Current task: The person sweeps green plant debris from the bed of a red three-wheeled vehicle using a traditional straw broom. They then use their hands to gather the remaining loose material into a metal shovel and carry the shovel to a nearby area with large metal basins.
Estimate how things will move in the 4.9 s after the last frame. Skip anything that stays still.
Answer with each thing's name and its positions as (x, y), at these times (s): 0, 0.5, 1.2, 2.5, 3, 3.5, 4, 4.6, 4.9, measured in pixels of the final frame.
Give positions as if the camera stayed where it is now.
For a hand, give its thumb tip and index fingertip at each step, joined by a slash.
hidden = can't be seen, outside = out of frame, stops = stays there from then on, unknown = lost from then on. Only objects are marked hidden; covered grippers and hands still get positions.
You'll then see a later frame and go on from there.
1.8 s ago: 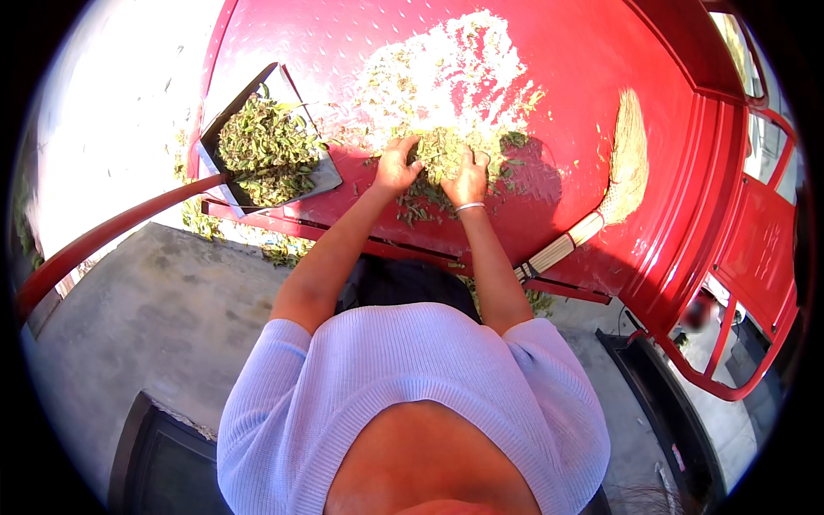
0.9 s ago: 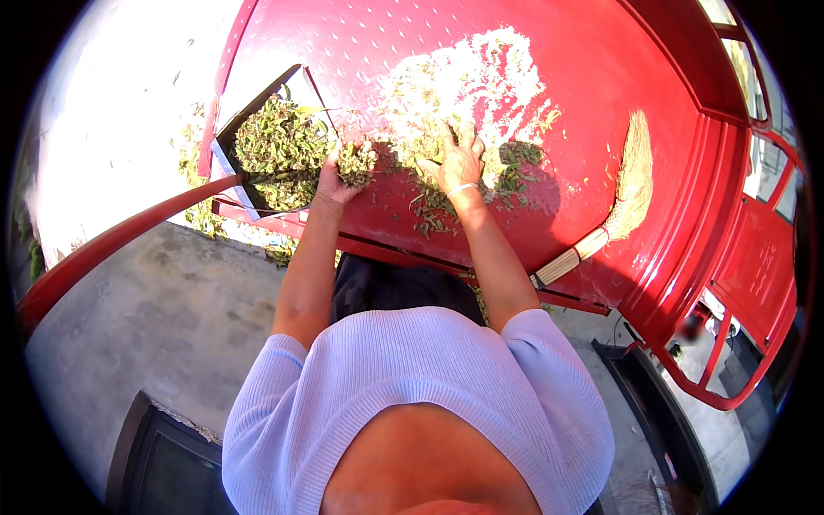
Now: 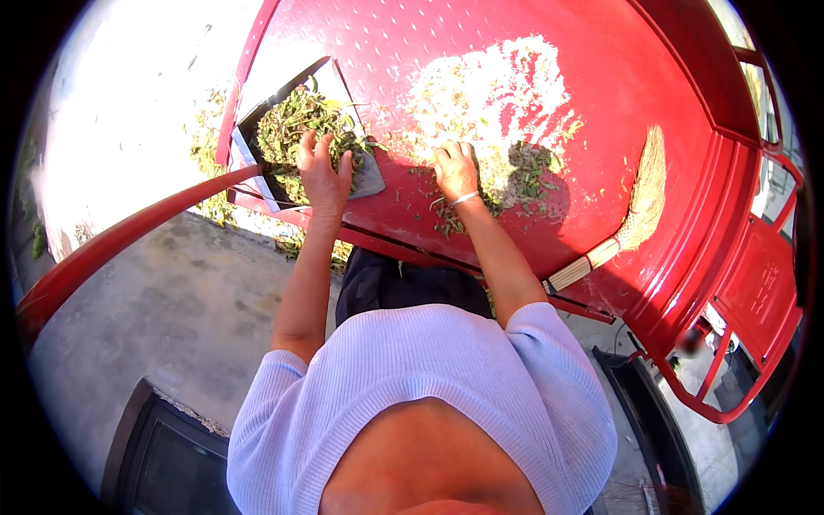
green plant debris: (479, 174) (473, 183) (467, 187) (416, 176) (317, 149) (466, 180) (454, 185) (455, 185) (442, 186)
left hand: (347, 154)/(331, 136) (446, 200)/(448, 155) (436, 187)/(434, 177) (406, 157)/(426, 161) (302, 131)/(313, 132) (284, 113)/(281, 110) (293, 133)/(284, 123) (408, 214)/(400, 185) (431, 198)/(424, 165)
right hand: (438, 163)/(435, 151) (499, 180)/(515, 157) (535, 173)/(546, 163) (410, 201)/(412, 180) (438, 190)/(441, 160) (409, 162)/(411, 142) (447, 188)/(446, 178) (459, 133)/(462, 125) (451, 181)/(447, 170)

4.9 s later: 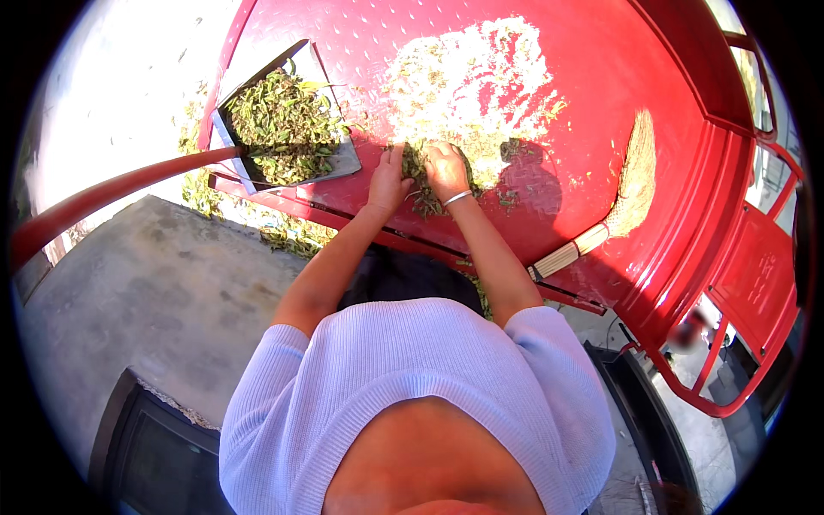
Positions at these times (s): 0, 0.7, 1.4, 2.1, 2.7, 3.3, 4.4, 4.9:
green plant debris: (421, 167) (430, 187) (395, 168) (274, 129) (432, 165) (438, 171) (446, 188) (451, 183)
left hand: (410, 180)/(403, 146) (418, 180)/(415, 167) (392, 152)/(398, 152) (288, 126)/(281, 118) (369, 146)/(381, 148) (326, 123)/(334, 128) (427, 225)/(446, 182) (435, 183)/(436, 175)
right hand: (431, 162)/(426, 150) (438, 203)/(454, 172) (430, 167)/(447, 136) (415, 156)/(416, 149) (427, 154)/(426, 145) (471, 159)/(469, 149) (461, 192)/(464, 188) (479, 202)/(483, 198)

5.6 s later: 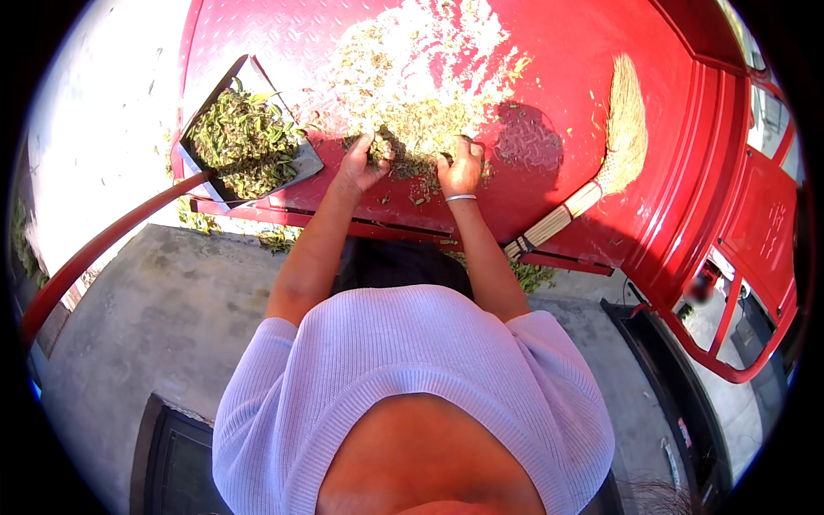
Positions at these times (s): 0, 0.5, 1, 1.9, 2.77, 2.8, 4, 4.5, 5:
green plant debris: (381, 149) (335, 158) (361, 163) (224, 117) (409, 136) stops
left hand: (369, 132)/(377, 137) (330, 137)/(334, 142) (347, 141)/(361, 146) (238, 106)/(232, 104) (279, 136)/(278, 121) (278, 137)/(277, 122) (366, 209)/(361, 192) (370, 186)/(377, 188) (363, 158)/(372, 164)
right hand: (444, 156)/(453, 140) (449, 128)/(455, 120) (363, 171)/(361, 153) (335, 146)/(338, 141) (352, 153)/(349, 137) (373, 144)/(372, 129) (432, 181)/(434, 175) (398, 174)/(403, 167) (473, 162)/(479, 164)

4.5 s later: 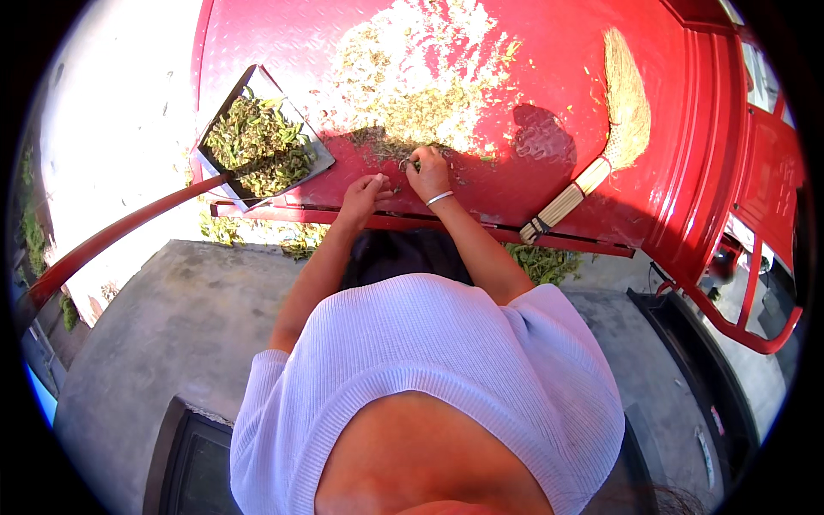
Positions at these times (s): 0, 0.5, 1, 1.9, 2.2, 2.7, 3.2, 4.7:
left hand: (381, 179)/(388, 181) (371, 153)/(380, 157) (362, 147)/(370, 154) (346, 164)/(349, 156) (348, 165)/(349, 156) (342, 162)/(344, 157) (258, 150)/(260, 151) (326, 214)/(321, 210)
right hand: (407, 165)/(410, 157) (480, 148)/(486, 150) (436, 122)/(436, 114) (423, 96)/(423, 86) (432, 97)/(430, 85) (421, 69)/(424, 64) (320, 134)/(324, 123) (428, 185)/(432, 175)

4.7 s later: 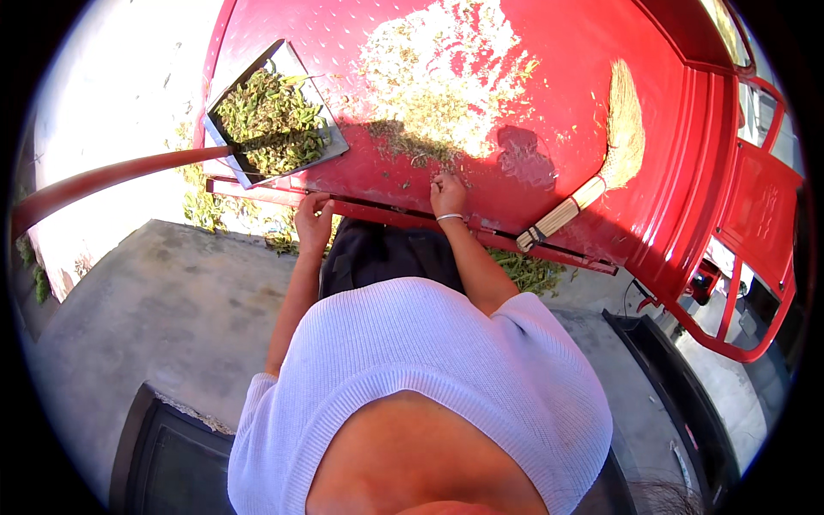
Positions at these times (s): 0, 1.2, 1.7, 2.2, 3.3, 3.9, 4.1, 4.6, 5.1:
long-handled metal dustpan: (272, 120) (272, 120) (272, 120) (272, 120) (272, 120) (272, 120) (266, 120) (146, 160) (93, 167)
left hand: (331, 201)/(326, 196) (334, 232)/(328, 226) (335, 233)/(329, 228) (345, 228)/(339, 223) (346, 216)/(341, 213) (161, 150)/(128, 148) (137, 127)/(141, 134) (38, 267)/(52, 270) (29, 257)/(38, 255)
right hand: (432, 185)/(438, 176) (433, 130)/(435, 125) (444, 100)/(438, 98) (460, 108)/(450, 105) (469, 131)/(473, 134) (462, 268)/(471, 263) (443, 242)/(453, 238) (322, 212)/(333, 199) (314, 166)/(332, 149)

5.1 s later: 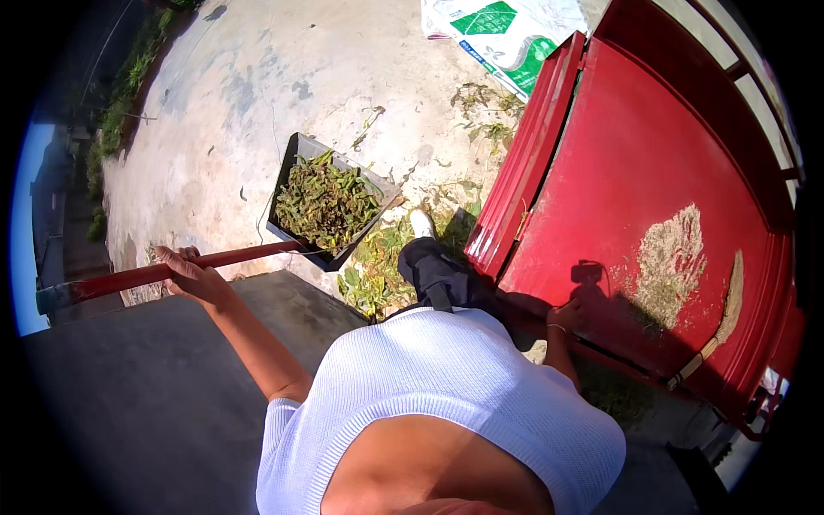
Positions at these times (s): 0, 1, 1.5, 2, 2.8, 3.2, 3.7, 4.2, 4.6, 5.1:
long-handled metal dustpan: (327, 202) (348, 6) outside outside outside (689, 7) (722, 30) (738, 47) (752, 62) hidden
left hand: (162, 248)/(181, 257) outside outside outside outside outside unknown
right hand: (559, 309)/(577, 299) (503, 97)/(507, 110) (542, 42)/(540, 47) (601, 44)/(599, 45) (704, 57)/(703, 59) (708, 62)/(706, 62) (741, 88)/(741, 90) (751, 94)/(750, 95) (760, 105)/(759, 105) (773, 117)/(773, 117)

